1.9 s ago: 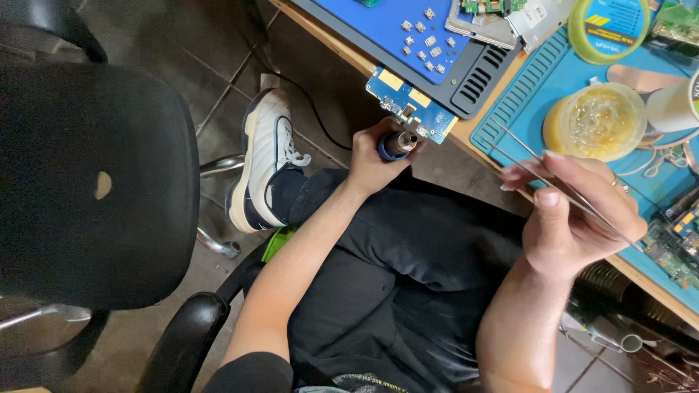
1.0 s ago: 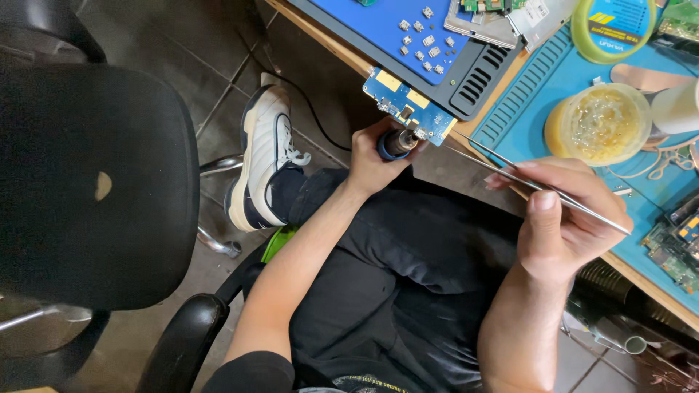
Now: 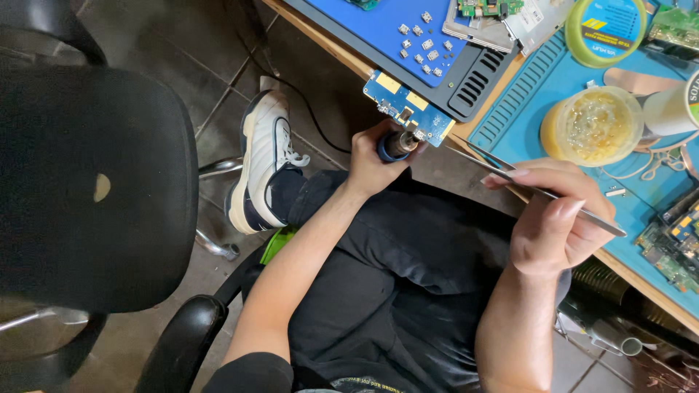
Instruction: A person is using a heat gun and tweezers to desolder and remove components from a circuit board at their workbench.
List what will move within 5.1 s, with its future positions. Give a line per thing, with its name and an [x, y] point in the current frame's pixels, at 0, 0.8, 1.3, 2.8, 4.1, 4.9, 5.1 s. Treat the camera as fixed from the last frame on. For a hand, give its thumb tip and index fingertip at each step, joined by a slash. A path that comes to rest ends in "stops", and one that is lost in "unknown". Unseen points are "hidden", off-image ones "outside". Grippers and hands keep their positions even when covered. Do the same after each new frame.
blue-handled heat gun: [398, 145] [395, 143] [331, 143] [312, 134] [337, 143] stops
long metal tweezers: [541, 191] [535, 190] [518, 199] outside stops
translucent needle-tip squeeze bottle: hidden hidden hidden outside outside [547, 111] [528, 109]
left hand: [423, 147]/[406, 137] [424, 145]/[408, 134] [362, 126]/[351, 135] [334, 114]/[328, 128] [363, 129]/[354, 140] stops
right hand: [571, 202]/[518, 180] [569, 203]/[515, 184] [532, 204]/[516, 184] outside outside [598, 117]/[573, 139] [579, 99]/[575, 138]

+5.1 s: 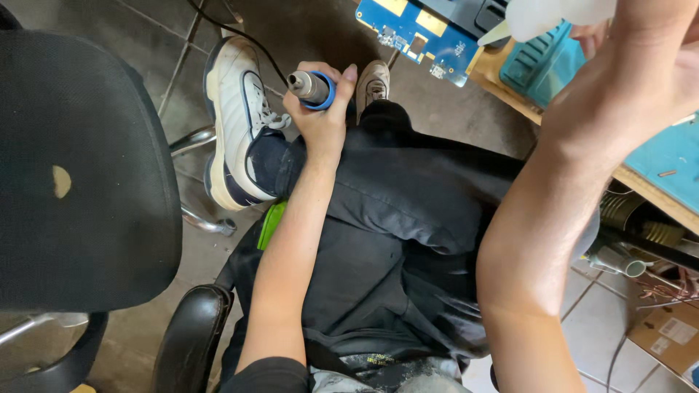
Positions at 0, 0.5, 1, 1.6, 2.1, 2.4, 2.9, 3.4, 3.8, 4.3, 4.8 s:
blue-handled heat gun: [312, 88] [314, 89] [314, 89] [319, 84] [306, 78] [312, 78] [311, 71] [312, 78] [307, 75] [301, 82] [325, 80]
translucent needle-tip squeeze bottle: [559, 11] [563, 14] [555, 14] outside [566, 182] outside outside outside outside outside hidden
small blue toothbrush: outside outside outside outside outside outside outside outside outside outside [523, 209]
left hand: [350, 68]/[338, 83] [352, 70]/[341, 82] [351, 70]/[340, 84] [353, 64]/[342, 80] [341, 62]/[319, 68] [343, 62]/[320, 67] [341, 57]/[303, 60] [343, 63]/[312, 64] [339, 64]/[308, 64] [333, 67]/[315, 78] [368, 72]/[352, 75]
right hand: outside/[622, 43] outside outside outside [611, 257]/[624, 175] outside outside outside outside outside [514, 218]/[531, 208]

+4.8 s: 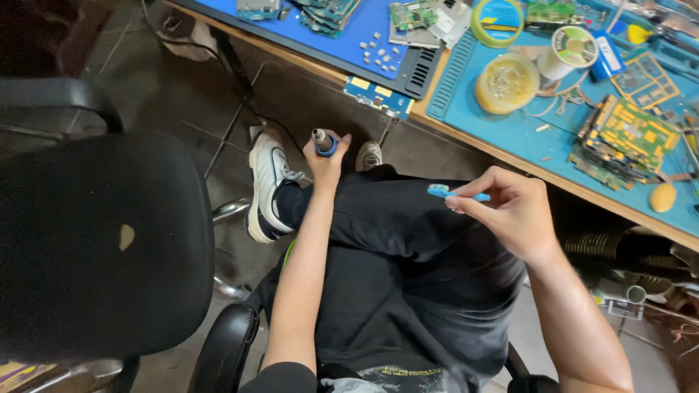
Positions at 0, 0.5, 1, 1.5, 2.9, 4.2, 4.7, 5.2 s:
small blue toothbrush: [459, 194] [417, 118] [410, 121] [399, 133] [382, 129] [401, 107] [410, 108] [417, 106]
right hand: [454, 202]/[463, 193] [414, 125]/[420, 122] [419, 136]/[416, 134] [406, 143]/[400, 145] [392, 136]/[387, 137] [414, 107]/[414, 113] [423, 107]/[421, 114] [425, 107]/[426, 115]

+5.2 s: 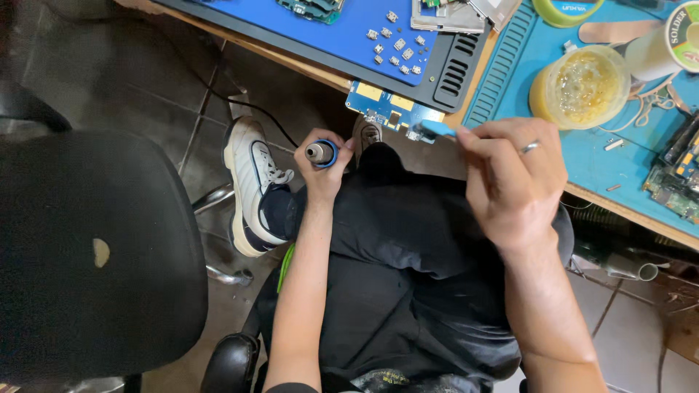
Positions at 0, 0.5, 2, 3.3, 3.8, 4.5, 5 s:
small blue toothbrush: [451, 132] [431, 140] [428, 140] [438, 136] [445, 132] [440, 127] [421, 130]
right hand: [463, 132]/[463, 143] [452, 138]/[451, 147] [440, 149]/[433, 152] [453, 140]/[448, 149] [449, 146]/[437, 153] [453, 123]/[446, 131] [436, 124]/[430, 136]

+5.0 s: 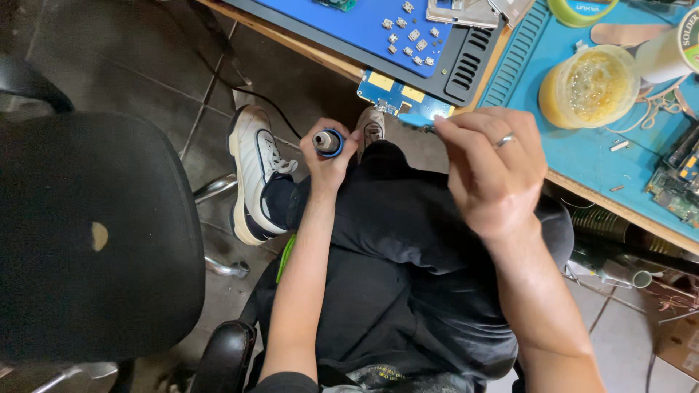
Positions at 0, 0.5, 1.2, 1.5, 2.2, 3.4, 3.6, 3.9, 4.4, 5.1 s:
small blue toothbrush: [430, 122] [441, 126] [438, 129] [442, 125] [437, 129] [428, 127] [443, 132] [423, 121] [429, 121] [423, 128]
right hand: [445, 117]/[439, 129] [458, 126]/[457, 136] [459, 131]/[454, 137] [457, 125]/[457, 135] [455, 136]/[449, 143] [444, 128]/[447, 137] [461, 132]/[462, 140] [445, 124]/[446, 132] [451, 123]/[454, 130] [450, 128]/[453, 135]

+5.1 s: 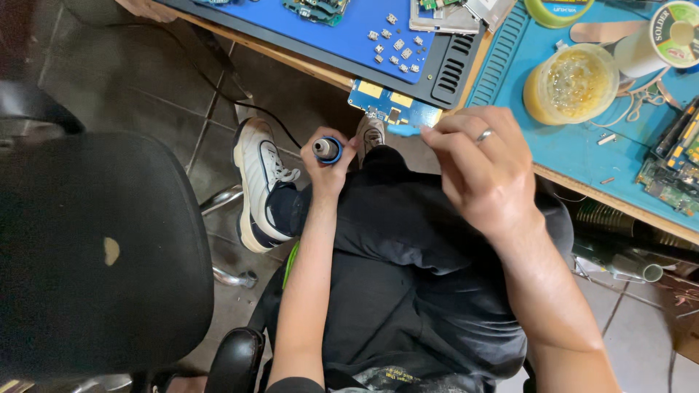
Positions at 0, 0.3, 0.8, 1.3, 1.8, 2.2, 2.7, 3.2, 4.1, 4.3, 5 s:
blue-handled heat gun: [327, 150] [327, 150] [328, 148] [331, 143] [324, 134] [313, 135] [318, 138] [339, 143] [334, 149] stops
translucent needle-tip squeeze bottle: hidden hidden hidden hidden outside outside outside outside [537, 78] [535, 78] [527, 78]
small blue toothbrush: [415, 131] [437, 118] [430, 200] [509, 233] [629, 161] [631, 155] stops
left hand: [356, 139]/[347, 147] [356, 139]/[347, 147] [360, 138]/[349, 145] [361, 132]/[348, 140] [351, 130]/[325, 128] [338, 125]/[307, 127] [344, 128]/[312, 131] [366, 134]/[354, 141] [363, 139]/[352, 148] stops
right hand: [436, 130]/[440, 136] [450, 121]/[450, 129] [446, 204]/[444, 206] [526, 243]/[524, 238] [676, 181]/[667, 182] outside outside outside [532, 75]/[594, 3] [531, 78]/[589, 10] [520, 86]/[582, 9]

